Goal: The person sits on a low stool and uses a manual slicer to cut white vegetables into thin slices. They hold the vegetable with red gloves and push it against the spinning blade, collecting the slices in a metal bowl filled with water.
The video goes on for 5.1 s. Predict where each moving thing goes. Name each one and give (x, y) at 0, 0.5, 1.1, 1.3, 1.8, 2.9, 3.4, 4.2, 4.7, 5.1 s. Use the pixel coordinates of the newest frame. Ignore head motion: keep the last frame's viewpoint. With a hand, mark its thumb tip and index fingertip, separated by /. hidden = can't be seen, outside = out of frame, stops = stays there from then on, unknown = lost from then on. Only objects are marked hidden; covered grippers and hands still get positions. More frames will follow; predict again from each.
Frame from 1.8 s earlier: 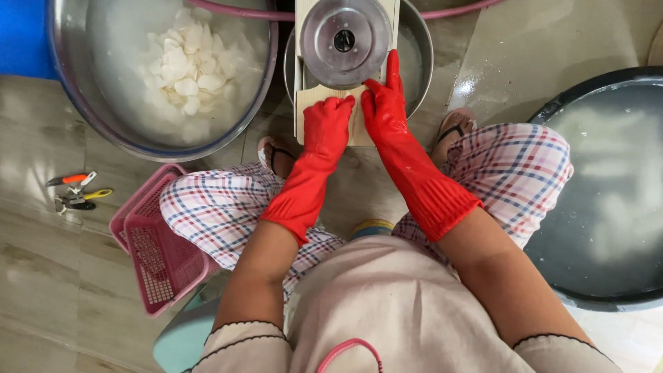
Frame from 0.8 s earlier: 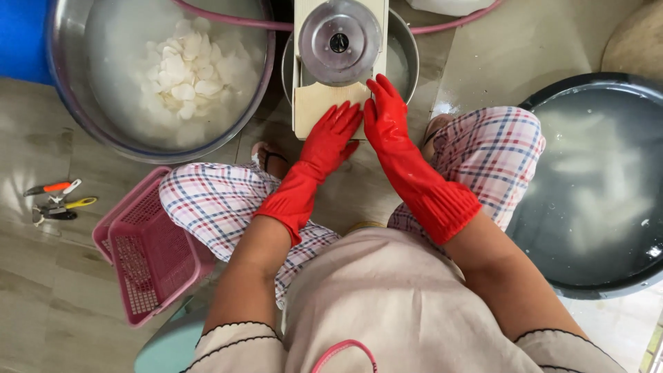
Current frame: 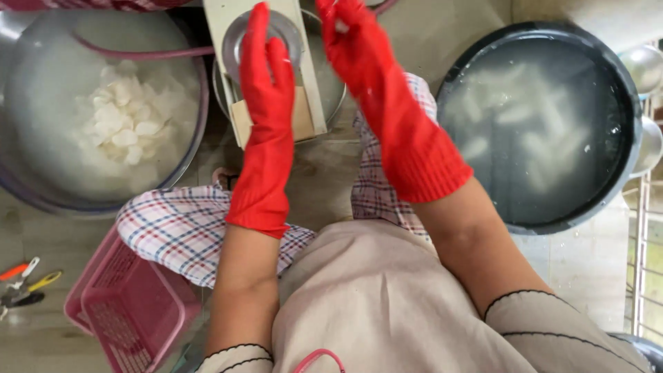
long peeled white vegetable: hidden hidden hidden (447, 137) (453, 124) (211, 76) (236, 96) (242, 111) (250, 124) (257, 124)
small white vegetable stub: (341, 27) (494, 110) hidden hidden hidden hidden hidden hidden hidden hidden
left hand: (278, 45)/(264, 12) (300, 76)/(285, 51) (299, 84)/(283, 63) (299, 88)/(283, 66) (296, 91)/(280, 69) (189, 67)/(218, 50) (245, 108)/(232, 82) (264, 127)/(220, 93) (249, 133)/(248, 119) (271, 133)/(243, 111)
right hand: (344, 7)/outside (499, 105)/(496, 109) (460, 127)/(477, 133) (457, 126)/(456, 129) (454, 125)/(452, 124) (257, 86)/(244, 63) (251, 100)/(241, 83) (269, 99)/(264, 97) (271, 80)/(262, 87) (294, 101)/(289, 83)

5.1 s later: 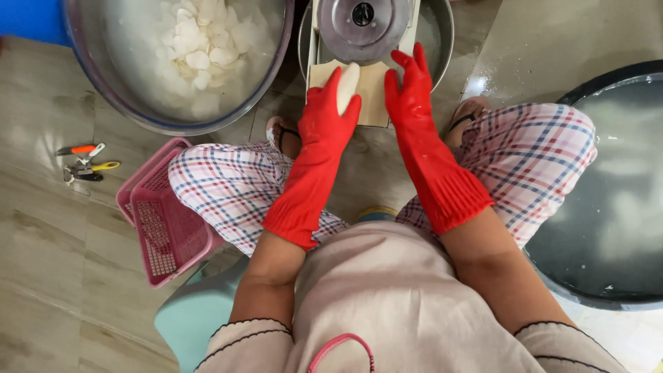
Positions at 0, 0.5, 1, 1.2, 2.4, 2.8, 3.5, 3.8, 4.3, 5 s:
long peeled white vegetable: (346, 89) (355, 86) (355, 94) (358, 59) (355, 94) (354, 101) (362, 61) (352, 103) (353, 103) (363, 43)
left hand: (357, 103)/(337, 71) (363, 101)/(355, 64) (365, 104)/(357, 67) (368, 75)/(358, 39) (363, 110)/(350, 79) (362, 117)/(352, 84) (372, 76)/(361, 43) (361, 118)/(348, 88) (363, 118)/(349, 88) (374, 56)/(357, 28)
right hand: (390, 76)/(393, 55) (383, 75)/(379, 55) (382, 76)/(378, 56) (383, 76)/(380, 57) stops

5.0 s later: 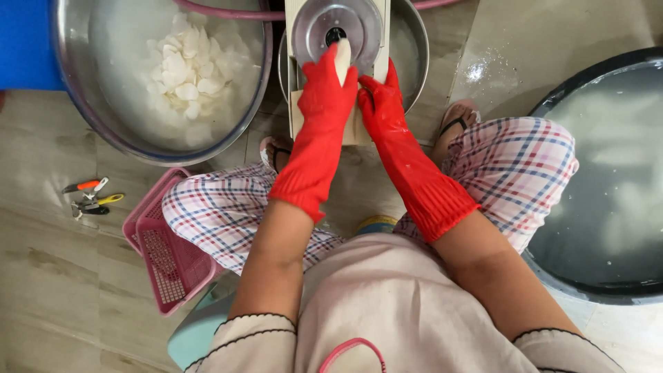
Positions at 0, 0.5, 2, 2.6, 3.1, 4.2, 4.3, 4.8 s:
long peeled white vegetable: (341, 62) (339, 61) (335, 62) (335, 55) (339, 53) (339, 77) (337, 109) (339, 100)
left hand: (353, 73)/(333, 48) (353, 70)/(332, 47) (348, 70)/(332, 51) (349, 63)/(330, 44) (353, 60)/(334, 42) (352, 81)/(333, 66) (349, 116)/(333, 98) (349, 106)/(334, 92)

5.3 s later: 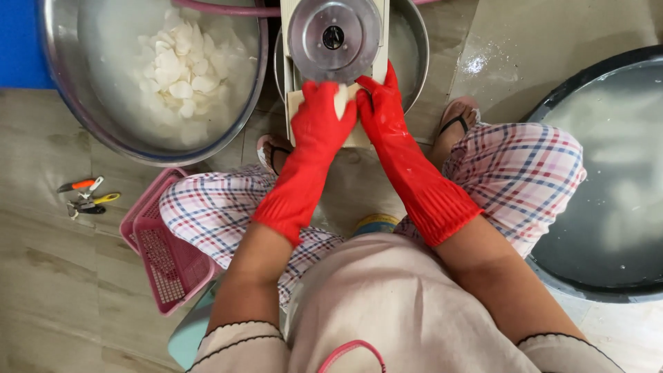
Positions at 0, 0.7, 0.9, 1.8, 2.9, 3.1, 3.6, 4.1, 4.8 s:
long peeled white vegetable: (339, 100) (342, 82) (340, 61) (337, 57) (339, 55) (338, 108) (337, 109) (339, 108) (321, 79)
left hand: (351, 104)/(336, 89) (353, 85)/(337, 73) (352, 65)/(334, 49) (349, 59)/(330, 45) (350, 55)/(332, 42) (351, 113)/(334, 99) (350, 113)/(334, 98) (351, 111)/(333, 97) (308, 61)/(318, 60)

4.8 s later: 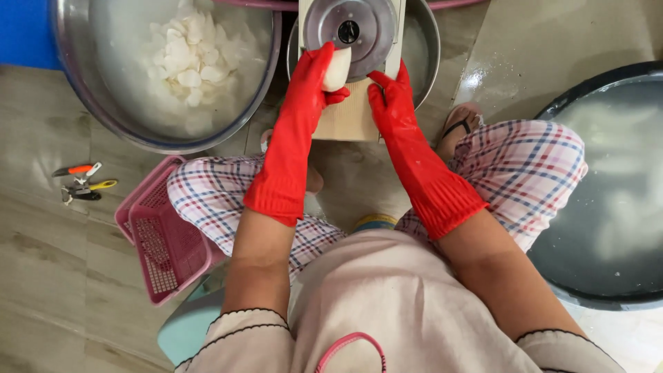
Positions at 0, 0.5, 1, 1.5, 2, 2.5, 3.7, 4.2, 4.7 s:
long peeled white vegetable: (336, 69) (337, 102) (341, 81) (334, 91) (347, 92) (347, 92) (349, 51) (356, 66) (353, 79)
left hand: (325, 49)/(334, 51) (323, 80)/(311, 64) (340, 67)/(340, 41) (349, 86)/(325, 69) (352, 106)/(337, 72) (353, 107)/(338, 74) (350, 64)/(338, 25) (356, 80)/(349, 40) (354, 93)/(343, 53)

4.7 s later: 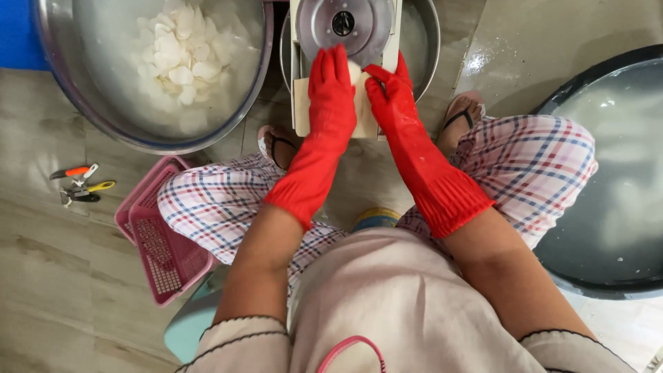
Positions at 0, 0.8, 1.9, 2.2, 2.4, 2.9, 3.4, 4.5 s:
long peeled white vegetable: (351, 74) hidden (357, 62) (358, 73) (357, 63) (350, 43) (347, 86) (351, 88)
left hand: (352, 89)/(340, 48) (358, 24)/outside (342, 38)/(345, 9) (346, 51)/(348, 27) (342, 43)/(346, 11) (356, 52)/(342, 15) (346, 103)/(338, 60) (346, 105)/(343, 64)

